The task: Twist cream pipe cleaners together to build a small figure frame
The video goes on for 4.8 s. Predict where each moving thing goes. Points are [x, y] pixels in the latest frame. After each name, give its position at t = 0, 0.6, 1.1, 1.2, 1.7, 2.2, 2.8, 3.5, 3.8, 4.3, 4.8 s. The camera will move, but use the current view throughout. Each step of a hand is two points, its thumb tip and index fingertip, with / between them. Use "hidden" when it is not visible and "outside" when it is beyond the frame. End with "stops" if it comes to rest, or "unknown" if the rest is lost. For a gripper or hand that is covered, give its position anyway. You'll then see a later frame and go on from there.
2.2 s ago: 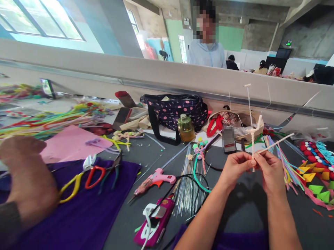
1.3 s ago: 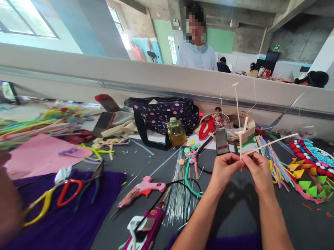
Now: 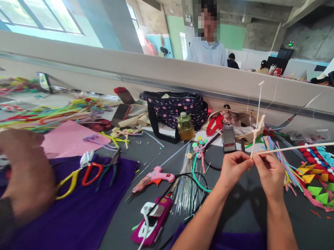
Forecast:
left hand: [256, 160]/[253, 164] [258, 163]/[256, 165] [258, 162]/[254, 163] [258, 162]/[255, 164] [259, 163]/[256, 165] [259, 160]/[254, 164] [259, 165]/[257, 167] [256, 161]/[253, 163] [257, 162]/[255, 165] [259, 164]/[259, 168] [260, 165]/[255, 165]

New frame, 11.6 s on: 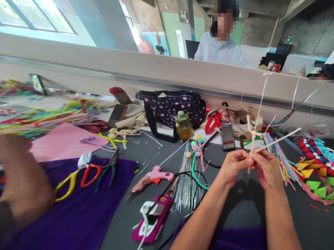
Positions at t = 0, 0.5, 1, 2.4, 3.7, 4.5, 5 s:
cream pipe cleaner figure frame: [254, 135] [256, 134] [252, 137] [251, 149] [233, 141] [234, 146] [234, 146]
left hand: [255, 160]/[251, 163] [249, 153]/[250, 157] [253, 161]/[250, 162] [253, 163]/[251, 167] [237, 149]/[237, 150] stops
right hand: [252, 154]/[253, 158] [254, 152]/[254, 154] [255, 147]/[251, 148] [252, 149]/[252, 152] [236, 157]/[236, 158] [240, 156]/[239, 160] [239, 156]/[239, 163]

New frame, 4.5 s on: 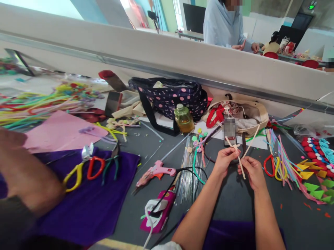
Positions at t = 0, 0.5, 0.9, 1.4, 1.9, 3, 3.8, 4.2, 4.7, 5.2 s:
cream pipe cleaner figure frame: [236, 148] [236, 148] [249, 142] [249, 142] [253, 142] [254, 148] [257, 148] stops
left hand: [240, 152]/[239, 153] [240, 154]/[240, 154] [249, 161]/[243, 161] [251, 163]/[247, 162] [250, 161]/[249, 163] [251, 161]/[248, 164] [252, 162]/[248, 162] [251, 161]/[248, 164] [252, 163]/[247, 162] [252, 161]/[249, 164]
right hand: [241, 160]/[240, 162] [241, 160]/[240, 165] [250, 157]/[250, 159] stops

